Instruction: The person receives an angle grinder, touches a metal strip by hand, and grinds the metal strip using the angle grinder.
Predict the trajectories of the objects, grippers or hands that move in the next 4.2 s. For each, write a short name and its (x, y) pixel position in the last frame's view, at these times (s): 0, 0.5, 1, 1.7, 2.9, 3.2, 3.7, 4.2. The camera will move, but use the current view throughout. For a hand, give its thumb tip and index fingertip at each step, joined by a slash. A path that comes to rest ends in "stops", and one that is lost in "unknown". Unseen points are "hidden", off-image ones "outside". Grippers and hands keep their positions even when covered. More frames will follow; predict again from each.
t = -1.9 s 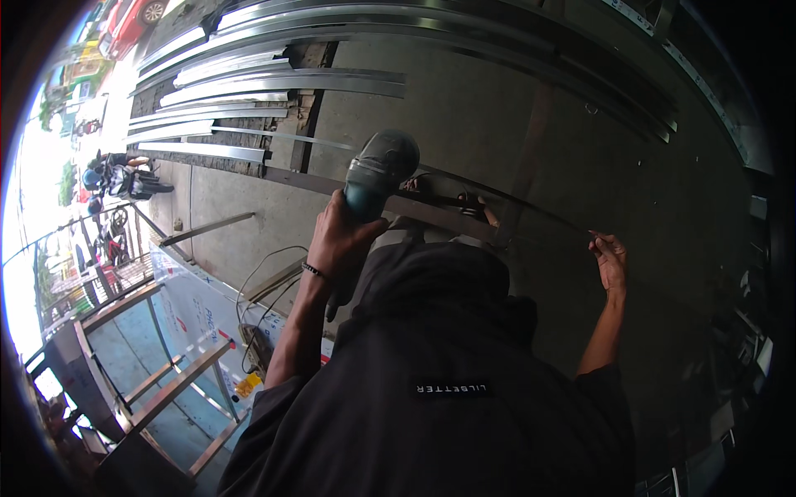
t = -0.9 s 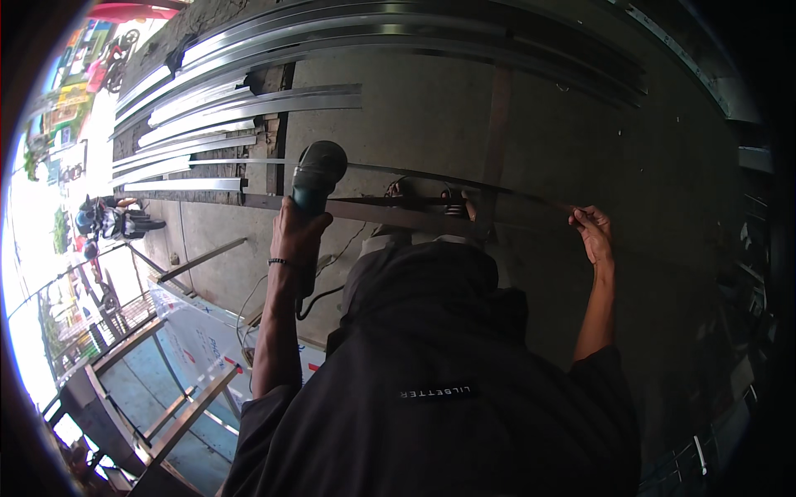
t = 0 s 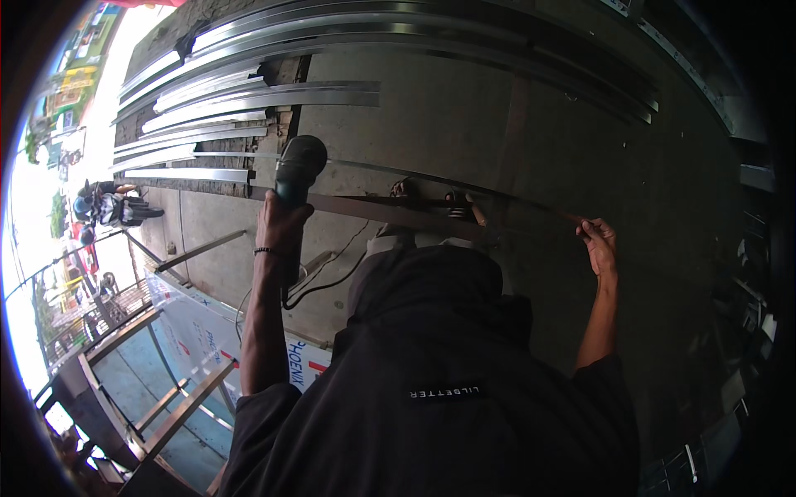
teal angle grinder: (294, 186) (334, 190) (244, 183) (230, 202) (284, 200) (266, 197) (258, 190) (223, 188)
long thin metal strip: (408, 173) (402, 168) (392, 177) (396, 170) (348, 174) (344, 175) (342, 177) (329, 172)
left hand: (306, 210)/(284, 199) (340, 219)/(317, 207) (257, 200)/(239, 196) (244, 215)/(240, 212) (290, 225)/(272, 219) (273, 221)/(256, 215) (266, 213)/(248, 209) (231, 205)/(218, 205)
right hand: (586, 223)/(586, 224) (591, 224)/(592, 224) (597, 225)/(598, 226) (592, 214)/(593, 222) (381, 186)/(396, 182) (380, 184)/(395, 183) (384, 185)/(399, 184) (388, 185)/(402, 184)

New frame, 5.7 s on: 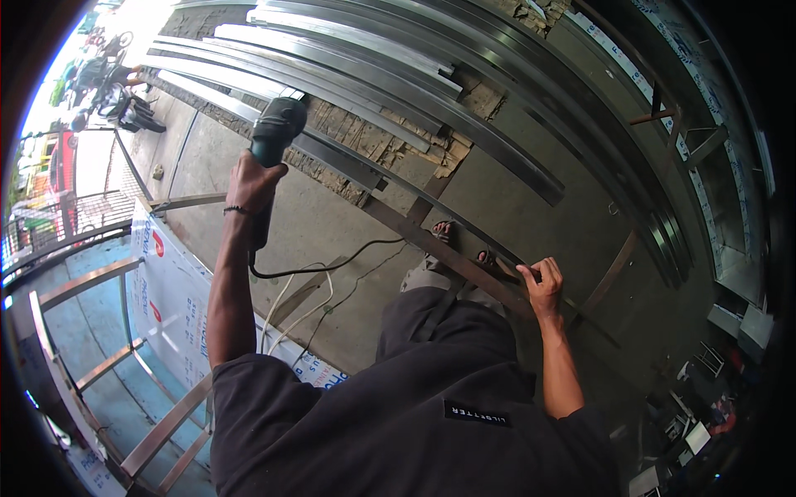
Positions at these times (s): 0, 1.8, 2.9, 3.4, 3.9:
teal angle grinder: (270, 143) (299, 161) (362, 207) (391, 222) (375, 209)
long thin metal strip: (444, 209) (448, 210) (461, 219) (468, 233) (469, 233)
left hand: (279, 168)/(261, 166) (306, 189)/(285, 178) (367, 238)/(342, 223) (387, 255)/(366, 235) (374, 242)/(351, 225)
right hand: (520, 265)/(535, 272) (521, 265)/(536, 272) (462, 237)/(481, 240) (474, 244)/(490, 248) (474, 245)/(488, 248)

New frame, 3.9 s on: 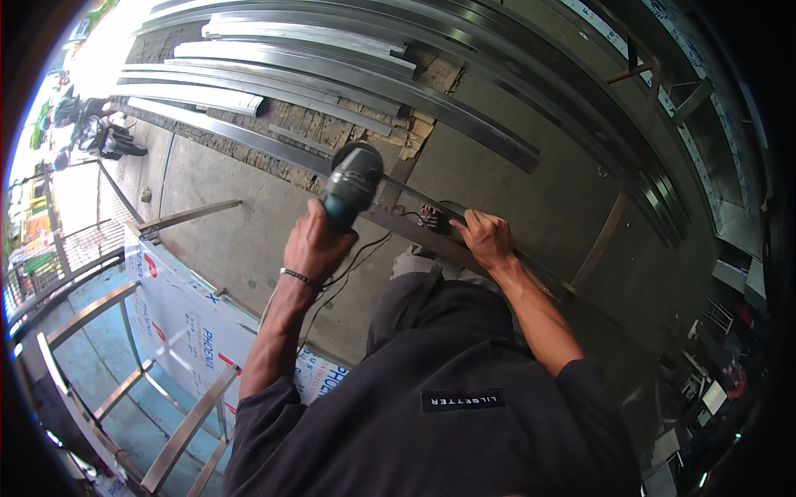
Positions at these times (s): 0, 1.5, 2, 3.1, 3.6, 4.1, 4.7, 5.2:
teal angle grinder: (345, 200) (273, 170) (278, 190) (291, 179) (313, 186) (277, 167) (283, 172) (351, 202)
long thin metal strip: (448, 212) (464, 214) (460, 201) (456, 218) stops
left hand: (347, 234)/(323, 220) (285, 198)/(262, 190) (292, 218)/(271, 209) (300, 209)/(276, 201) (318, 216)/(294, 206) (285, 196)/(262, 188) (293, 202)/(269, 195) (346, 232)/(324, 218)
right hand: (454, 224)/(469, 225) (479, 231)/(500, 234) (446, 204)/(465, 205) (442, 219)/(454, 214) (443, 219)/(458, 216) stops

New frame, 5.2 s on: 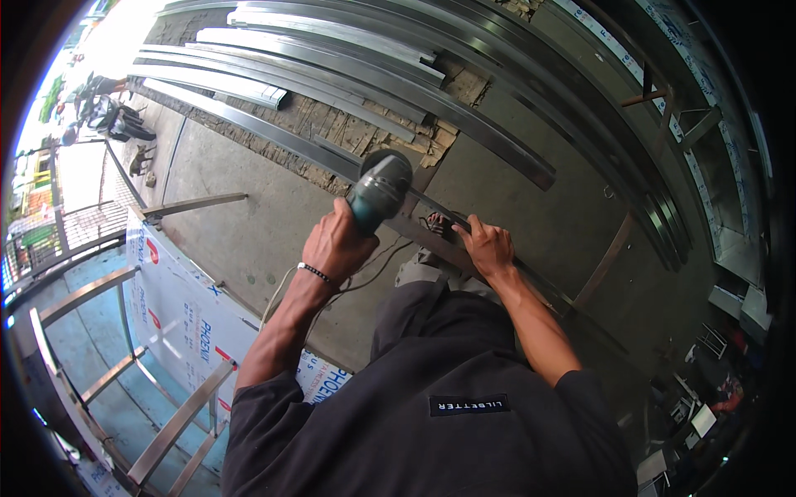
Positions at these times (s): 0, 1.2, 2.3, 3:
teal angle grinder: (369, 205) (275, 159) (325, 277) (334, 279)
long thin metal strip: (473, 230) (477, 230) (484, 246) (487, 244)
left hand: (362, 235)/(341, 218) (284, 190)/(264, 185) (346, 294)/(335, 286) (354, 297)/(341, 291)
right hand: (457, 229)/(472, 228) (460, 229)/(476, 229) (425, 196)/(428, 191) (405, 177)/(404, 175)

